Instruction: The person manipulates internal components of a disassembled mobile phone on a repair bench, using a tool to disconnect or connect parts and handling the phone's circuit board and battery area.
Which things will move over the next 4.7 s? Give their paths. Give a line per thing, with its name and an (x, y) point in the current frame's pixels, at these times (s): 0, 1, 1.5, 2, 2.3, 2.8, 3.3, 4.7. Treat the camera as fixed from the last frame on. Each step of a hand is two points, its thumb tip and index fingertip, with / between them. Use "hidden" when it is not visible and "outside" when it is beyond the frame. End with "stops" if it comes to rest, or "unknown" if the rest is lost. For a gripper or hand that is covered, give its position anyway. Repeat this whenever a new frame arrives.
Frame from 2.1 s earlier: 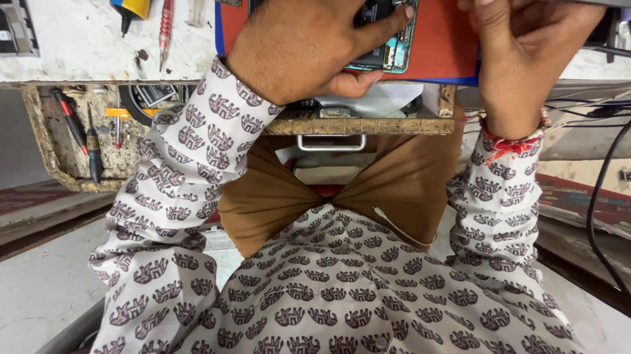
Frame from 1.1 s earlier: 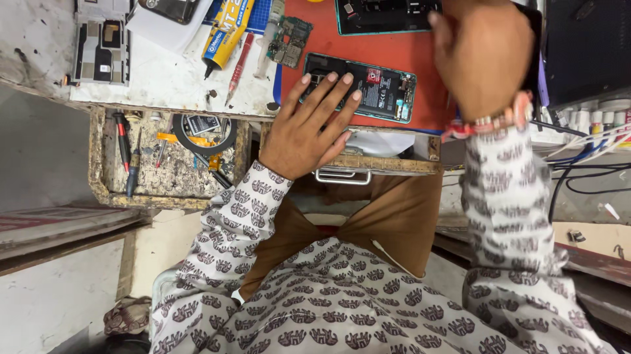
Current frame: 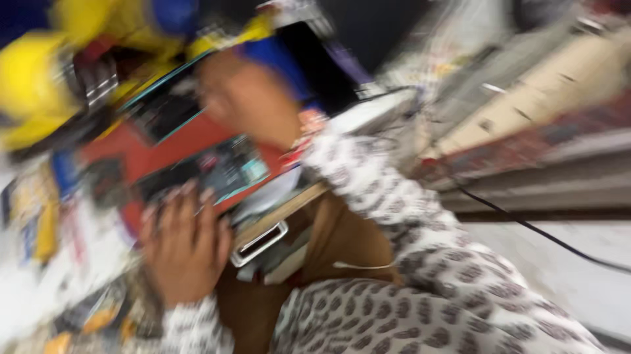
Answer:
opened teal smartphone: (202, 177) (202, 177) (202, 177) (202, 177) (202, 177) (202, 177) (202, 177) (173, 148)
black phone speaker module: hidden (294, 57) (288, 45) (288, 27) (258, 62) (223, 103) (191, 131) (208, 130)
left hand: (221, 217)/(206, 192) (256, 203)/(244, 169) (252, 199)/(240, 165) (231, 169)/(224, 138) (203, 162)/(190, 121) (180, 191)/(162, 155) (153, 204)/(126, 176) (213, 167)/(205, 149)
right hand: (211, 98)/(209, 84) (279, 67)/(279, 52) (277, 53)/(280, 40) (257, 31)/(271, 22) (251, 65)/(257, 43) (225, 94)/(228, 90) (188, 130)/(201, 129) (209, 124)/(190, 113)

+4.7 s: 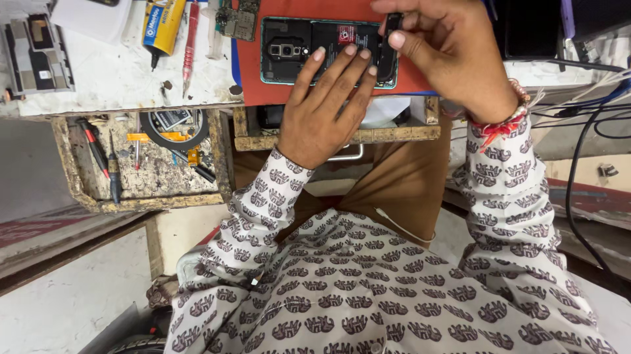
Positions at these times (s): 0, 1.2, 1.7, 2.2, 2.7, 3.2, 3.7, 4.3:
black phone speaker module: (389, 44) (391, 43) (392, 44) (393, 46) (394, 47) (398, 49) (423, 60) (417, 58)
left hand: (365, 95)/(372, 68) (363, 96)/(377, 67) (364, 97)/(380, 67) (364, 96)/(377, 67) (366, 95)/(382, 66) (378, 98)/(383, 74) (388, 102)/(392, 96) (390, 100)/(393, 74)
right hand: (394, 36)/(382, 10) (395, 33)/(403, 24) (396, 35)/(387, 19) (399, 43)/(415, 35) (401, 43)/(413, 31) (410, 37)/(413, 26) (436, 50)/(448, 48) (431, 43)/(436, 41)

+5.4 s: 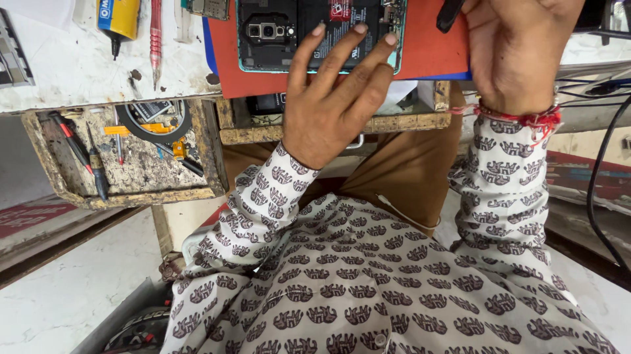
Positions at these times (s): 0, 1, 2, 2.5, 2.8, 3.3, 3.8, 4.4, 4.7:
opened teal smartphone: (320, 32) (322, 30) (322, 33) (321, 35) (325, 43) (333, 62) (354, 237) (365, 256) (367, 257)
black phone speaker module: (450, 12) (446, 18) (454, 25) (444, 16) (441, 18) (433, 24) hidden hidden hidden
left hand: (379, 80)/(381, 67) (383, 82)/(392, 45) (368, 70)/(381, 43) (373, 81)/(357, 9) unknown
right hand: outside outside outside/(487, 15) outside/(485, 3) outside/(462, 12) (391, 76)/(416, 30) (405, 177)/(408, 150) (413, 204)/(426, 187) (414, 200)/(424, 183)

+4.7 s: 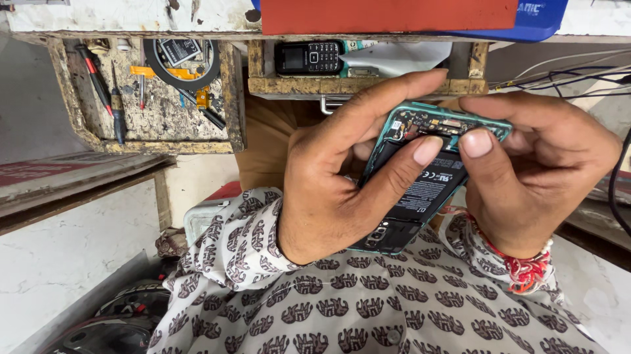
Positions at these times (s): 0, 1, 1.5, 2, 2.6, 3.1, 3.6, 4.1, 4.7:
opened teal smartphone: (421, 179) (398, 223) (399, 229) (399, 226) (398, 223) (396, 221) (395, 222) (396, 219) (395, 216)
left hand: (433, 147)/(425, 80) (409, 195)/(410, 169) (406, 201)/(412, 183) (408, 197)/(415, 178) (412, 198)/(413, 176) (412, 192)/(414, 174) (400, 184)/(410, 175) (401, 186)/(409, 173) (410, 189)/(410, 173)
right hand: (472, 128)/(482, 114) (429, 190)/(441, 164) (428, 198)/(443, 174) (427, 193)/(443, 172) (427, 188)/(430, 169) (422, 188)/(428, 169) (421, 186)/(428, 170) (424, 192)/(426, 165) (425, 185)/(427, 164)

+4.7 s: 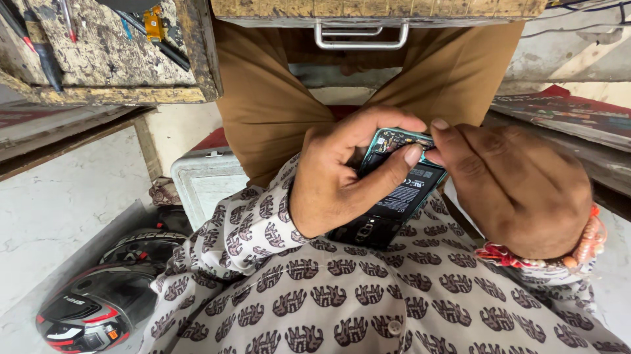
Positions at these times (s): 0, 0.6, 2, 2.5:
left hand: (413, 154)/(415, 132) (409, 153)/(411, 134) (392, 154)/(415, 108) (375, 154)/(399, 101)
right hand: (432, 149)/(440, 120) (434, 146)/(437, 120) (431, 138)/(440, 115) (435, 135)/(440, 114)

